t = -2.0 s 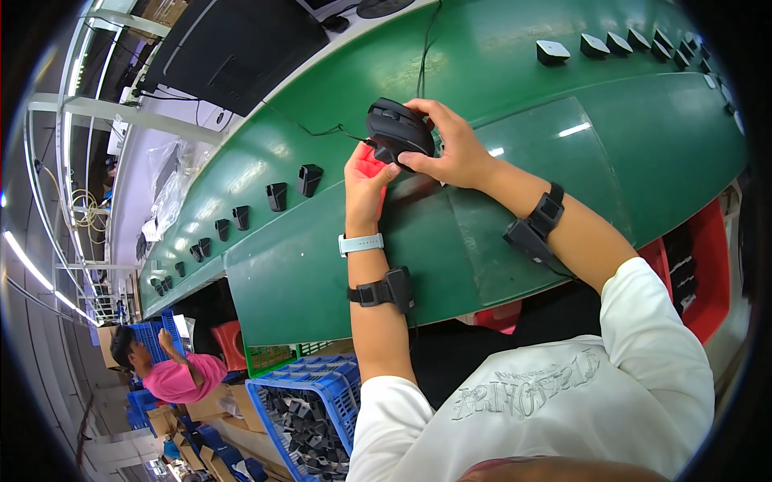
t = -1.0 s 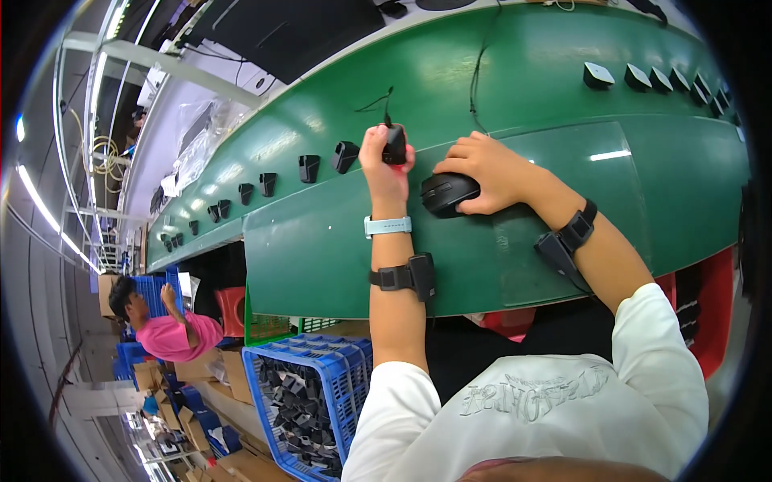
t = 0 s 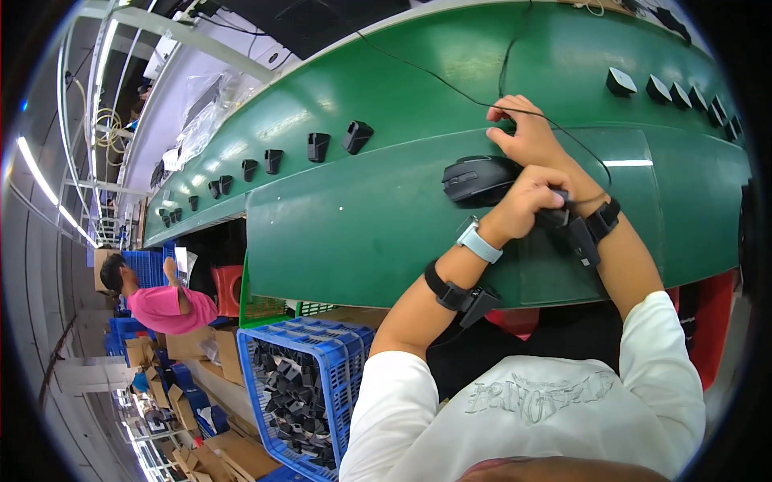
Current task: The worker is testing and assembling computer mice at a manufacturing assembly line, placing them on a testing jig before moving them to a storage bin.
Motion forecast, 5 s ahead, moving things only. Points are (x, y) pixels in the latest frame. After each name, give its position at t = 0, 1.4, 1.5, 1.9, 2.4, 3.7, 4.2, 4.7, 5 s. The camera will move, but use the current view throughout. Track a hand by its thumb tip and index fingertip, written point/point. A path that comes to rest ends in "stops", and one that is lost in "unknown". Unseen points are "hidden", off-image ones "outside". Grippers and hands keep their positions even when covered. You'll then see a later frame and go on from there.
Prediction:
black mouse charging dock: (554, 210) (534, 208) (534, 209) (530, 209) (531, 206) (530, 210) (528, 211) (431, 167) (433, 162)
thin black charging cable: (519, 111) (538, 103) (536, 103) (530, 106) (528, 100) (525, 101) (526, 100) (436, 93) (447, 95)
left hand: (559, 198)/(568, 205) (535, 196)/(543, 203) (535, 197)/(543, 204) (529, 194)/(540, 201) (531, 192)/(541, 200) (528, 204)/(534, 200) (526, 208)/(534, 203) (415, 153)/(433, 134) (443, 130)/(447, 134)
right hand: (495, 131)/(497, 119) (479, 139)/(478, 129) (479, 138)/(478, 128) (480, 141)/(477, 131) (477, 141)/(477, 131) (476, 144)/(476, 136) (475, 144)/(474, 135) (475, 124)/(483, 98) (450, 155)/(454, 139)

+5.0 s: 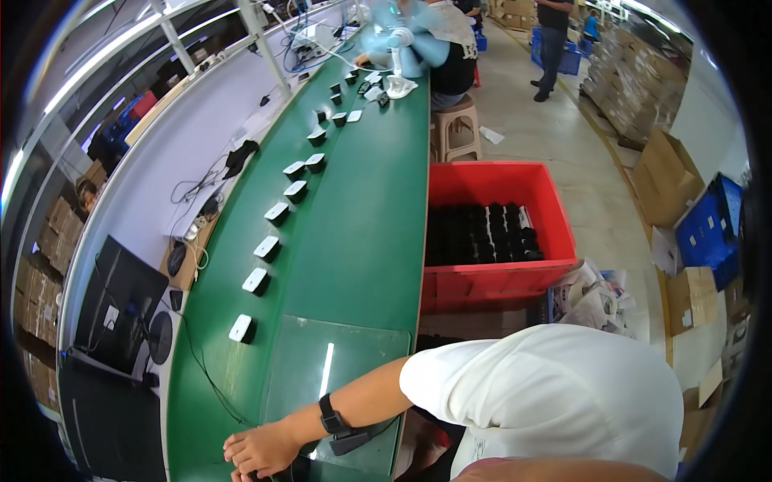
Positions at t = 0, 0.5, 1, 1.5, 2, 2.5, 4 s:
black mouse charging dock: outside outside (254, 479) (286, 383) (522, 186) (521, 211) hidden
thin black charging cable: (218, 470) (223, 456) (226, 429) stops
left hand: (244, 473)/(249, 469) (240, 471)/(245, 469) outside/(235, 474) outside outside outside (237, 470)/(246, 473)
right hand: (261, 479)/(251, 473) (269, 476)/(262, 469) outside/(238, 478) (304, 409)/(273, 374) (517, 186)/(517, 176) (525, 217)/(520, 202) (390, 326)/(390, 313)

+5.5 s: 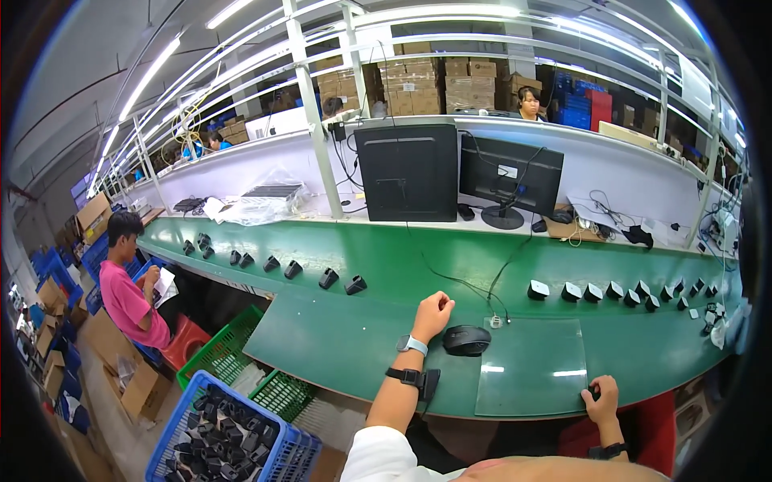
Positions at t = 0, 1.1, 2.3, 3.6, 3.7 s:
black mouse charging dock: (538, 290) (538, 290) (631, 376) stops
left hand: (453, 300)/(447, 303) (449, 296)/(443, 299) (356, 348)/(359, 364) (391, 352)/(399, 334) (390, 353)/(398, 335)
right hand: (586, 393)/(595, 388) (559, 313)/(556, 290) (624, 375)/(635, 361) stops

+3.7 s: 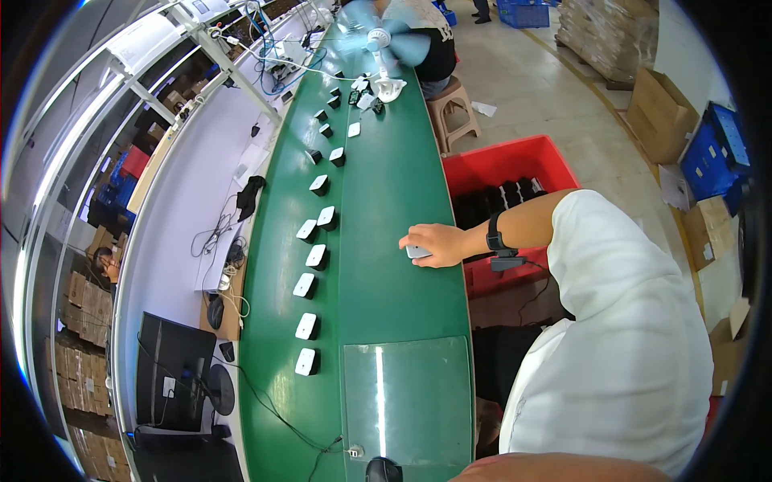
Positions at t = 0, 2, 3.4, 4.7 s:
black mouse charging dock: (419, 251) (397, 255) (413, 246) (416, 249)
right hand: (417, 262)/(404, 247) (401, 258)/(390, 242) (413, 253)/(399, 235) (420, 260)/(410, 243)

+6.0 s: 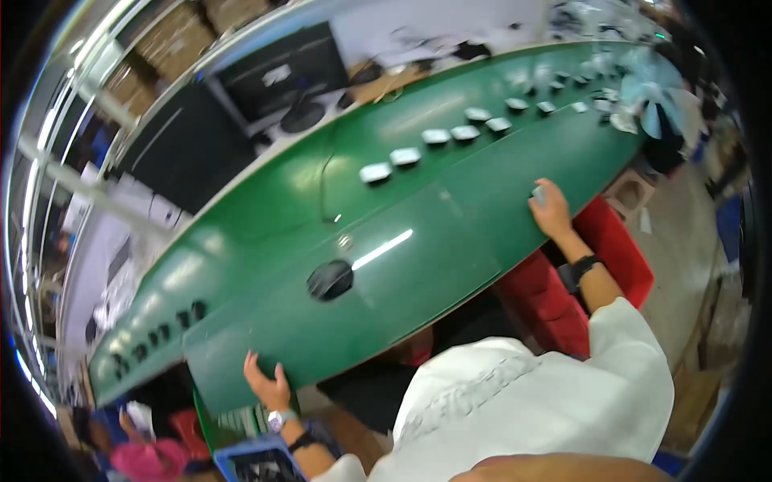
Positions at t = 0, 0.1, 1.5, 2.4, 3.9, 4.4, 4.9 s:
black computer mouse: (329, 281) (329, 281) (329, 281) (329, 281) (262, 195) (252, 201) (248, 207)
black mouse charging dock: (539, 196) (529, 197) (249, 225) (261, 229) (239, 216) (252, 232) (248, 224)
thin black charging cable: (287, 234) (287, 234) (270, 165) (271, 193) (205, 234) (215, 243) (215, 249)
left hand: (281, 362)/(259, 351) (276, 371)/(254, 361) (232, 230)/(249, 204) (275, 236)/(259, 212) (239, 220)/(226, 200) (260, 229)/(250, 208) (257, 235)/(246, 214)
right hand: (540, 201)/(545, 183) (528, 204)/(532, 185) (274, 204)/(272, 197) (279, 222)/(283, 218) (262, 211)/(264, 166) (262, 221)/(253, 175) (262, 227)/(249, 178)

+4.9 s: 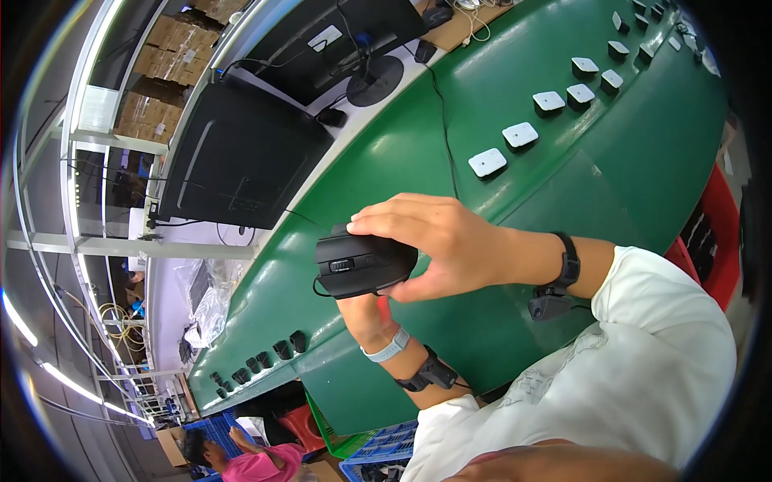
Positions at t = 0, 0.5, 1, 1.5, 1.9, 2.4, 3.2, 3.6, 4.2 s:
black computer mouse: (364, 261) (401, 259) (401, 272) (404, 242) (407, 250) (415, 248) (425, 241) (445, 152) (490, 122)
black mouse charging dock: (358, 263) (348, 252) (353, 248) (362, 256) (362, 255) (360, 254) (408, 235) (327, 298) (336, 291)
thin black charging cable: (315, 287) (293, 230) (307, 218) (310, 232) (318, 225) (330, 214) (354, 246) (368, 176) (402, 117)
left hand: (376, 275)/(348, 244) (324, 263)/(342, 241) (333, 254)/(356, 237) (334, 259)/(349, 238) (340, 254)/(356, 236) (391, 259)/(353, 240) (413, 225)/(388, 220) (337, 292)/(320, 297) (476, 179)/(452, 153)
right hand: (393, 282)/(357, 227) (436, 274)/(367, 239) (435, 283)/(369, 258) (446, 263)/(368, 231) (448, 266)/(369, 244) (451, 247)/(370, 253) (463, 259)/(375, 195) (494, 147)/(395, 120) (527, 104)/(456, 104)

